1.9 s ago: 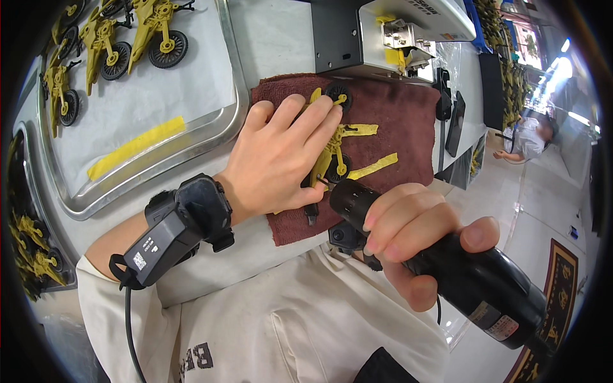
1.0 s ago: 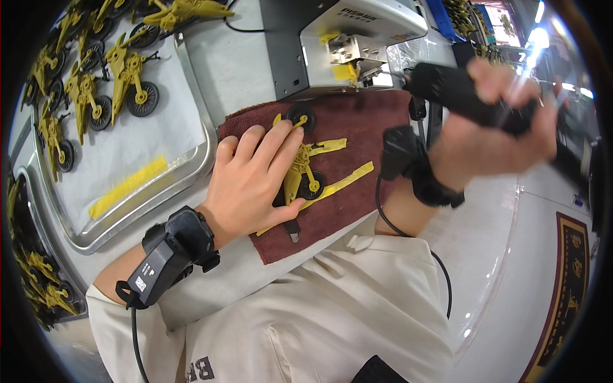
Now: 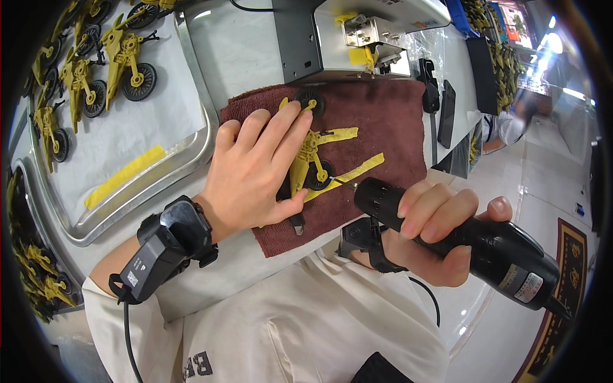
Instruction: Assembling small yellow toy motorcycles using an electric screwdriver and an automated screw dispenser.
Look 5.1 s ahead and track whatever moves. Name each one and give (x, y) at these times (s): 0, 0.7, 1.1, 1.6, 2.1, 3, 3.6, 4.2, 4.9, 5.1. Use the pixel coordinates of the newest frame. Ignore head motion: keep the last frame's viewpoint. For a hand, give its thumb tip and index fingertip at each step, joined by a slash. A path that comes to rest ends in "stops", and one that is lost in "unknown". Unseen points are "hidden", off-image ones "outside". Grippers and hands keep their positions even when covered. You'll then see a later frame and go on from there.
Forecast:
black electric screwdriver: (460, 237) (460, 175) (456, 131) (447, 127) (447, 129) (444, 128) stops
yellow toy motorcycle: (306, 153) (318, 138) (37, 278) stops
yellow toy motorcycle: (47, 128) (47, 128) (47, 128) (47, 128) (47, 128) (43, 131) hidden (28, 156) stops
yellow toy motorcycle: hidden hidden hidden hidden hidden hidden hidden (22, 202) (22, 228) hidden
left hand: (291, 192)/(307, 117) (317, 184)/(316, 122) unknown
right hand: (455, 261)/(511, 200) (503, 176)/(504, 145) (474, 115)/(472, 94) (461, 114)/(460, 94) (463, 106)/(447, 116) (454, 112)/(451, 93) stops

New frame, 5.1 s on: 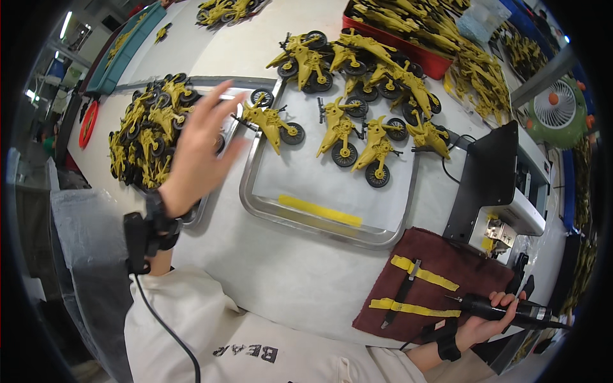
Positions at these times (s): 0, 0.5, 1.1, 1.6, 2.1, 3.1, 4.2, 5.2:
black electric screwdriver: (503, 311) (503, 316) (536, 322) (521, 317) (550, 284) (488, 315) (493, 316) (492, 323)
yellow toy motorcycle: (266, 122) (324, 197) (418, 284) (425, 283) (423, 284) (429, 281) (429, 282) (424, 284)
left hand: (237, 139)/(247, 97) (312, 216)/(350, 187) (392, 314)/(431, 296) (399, 306)/(439, 262) (396, 310)/(437, 263) (410, 303)/(417, 288) (409, 291)/(417, 284) (401, 307)/(436, 263)

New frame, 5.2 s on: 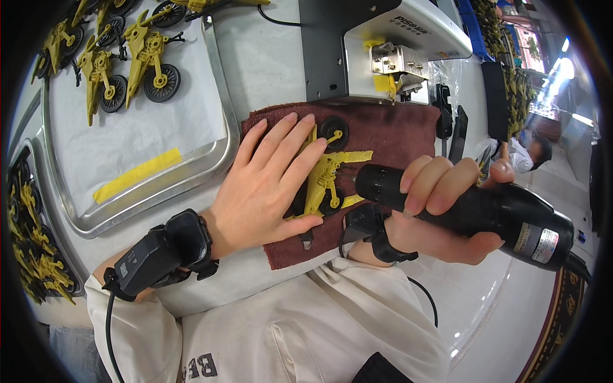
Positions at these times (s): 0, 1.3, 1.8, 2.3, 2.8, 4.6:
black electric screwdriver: (460, 206) (486, 250) (474, 207) (531, 156) (508, 208) (487, 149)
right hand: (498, 265)/(507, 154) (475, 322)/(546, 219) (459, 259)/(492, 132) unknown

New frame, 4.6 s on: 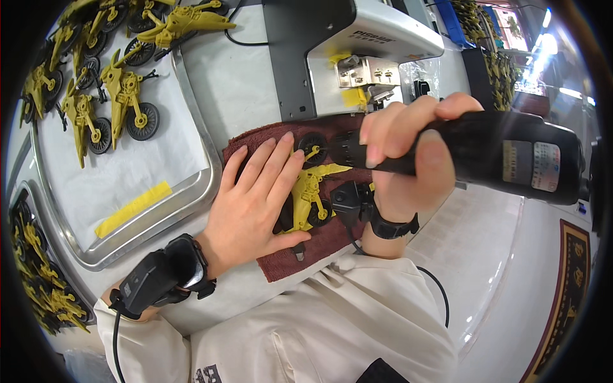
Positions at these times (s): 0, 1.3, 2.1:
black electric screwdriver: (455, 151) (431, 280) (442, 275)
yellow toy motorcycle: (306, 189) (351, 251) (325, 192)
left hand: (300, 234)/(299, 154) outside (295, 225)/(319, 166)
right hand: (410, 128)/(449, 100) (411, 332)/(456, 297) (410, 291)/(461, 231)

